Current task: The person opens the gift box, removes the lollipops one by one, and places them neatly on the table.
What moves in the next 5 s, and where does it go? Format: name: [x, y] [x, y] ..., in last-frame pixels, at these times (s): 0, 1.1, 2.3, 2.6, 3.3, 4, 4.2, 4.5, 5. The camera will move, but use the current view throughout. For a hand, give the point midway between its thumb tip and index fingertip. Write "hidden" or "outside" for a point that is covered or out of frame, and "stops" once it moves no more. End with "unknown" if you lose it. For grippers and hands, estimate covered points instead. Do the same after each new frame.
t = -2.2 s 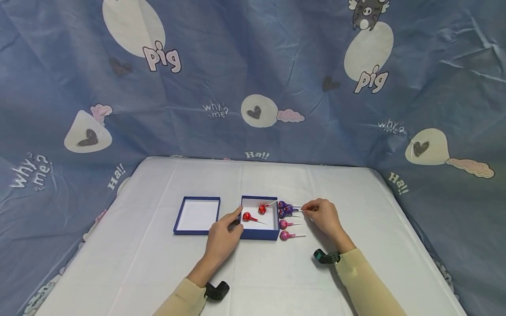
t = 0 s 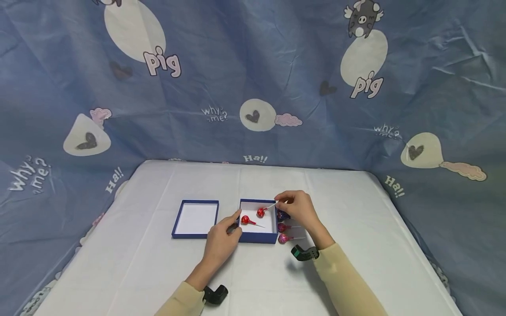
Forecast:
red lollipop: [262, 212] [261, 212] [265, 217] [265, 216] [264, 211] [266, 207] [267, 205] [272, 204] [283, 206]
right hand: [271, 202] [268, 206] [263, 209] [262, 209] [264, 205] [269, 201] [270, 200] [276, 199] [287, 201]

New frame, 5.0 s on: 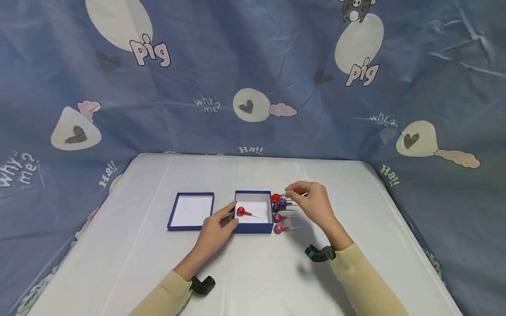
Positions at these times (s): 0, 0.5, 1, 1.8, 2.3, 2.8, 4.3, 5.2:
red lollipop: [277, 197] [285, 205] [286, 210] [285, 213] stops
right hand: [281, 193] [290, 199] [293, 204] [292, 209] [292, 213] [291, 215] [289, 217] [286, 204]

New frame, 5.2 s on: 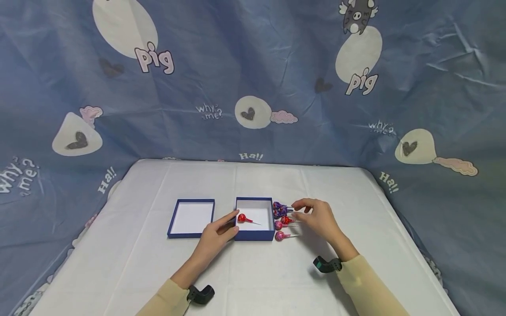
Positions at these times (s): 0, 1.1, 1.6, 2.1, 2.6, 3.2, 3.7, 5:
red lollipop: [244, 219] [244, 219] [244, 219] [244, 219] [243, 219] [245, 219] [243, 219] [249, 210]
right hand: [287, 210] [263, 206] [251, 210] [241, 213] [235, 215] [238, 221] [237, 220] [245, 211]

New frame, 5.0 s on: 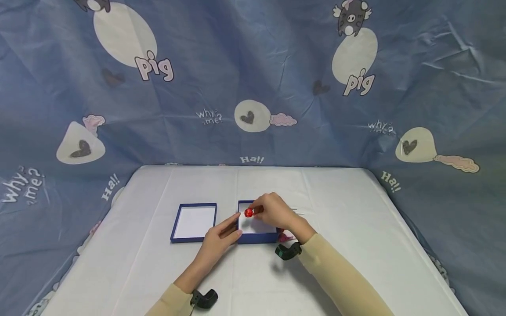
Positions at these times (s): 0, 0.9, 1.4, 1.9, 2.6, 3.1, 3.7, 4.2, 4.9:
red lollipop: [250, 212] [258, 211] [269, 209] [278, 211] [289, 218] [291, 226] [290, 231] stops
right hand: [246, 213] [256, 212] [267, 212] [277, 212] [290, 220] [291, 228] stops

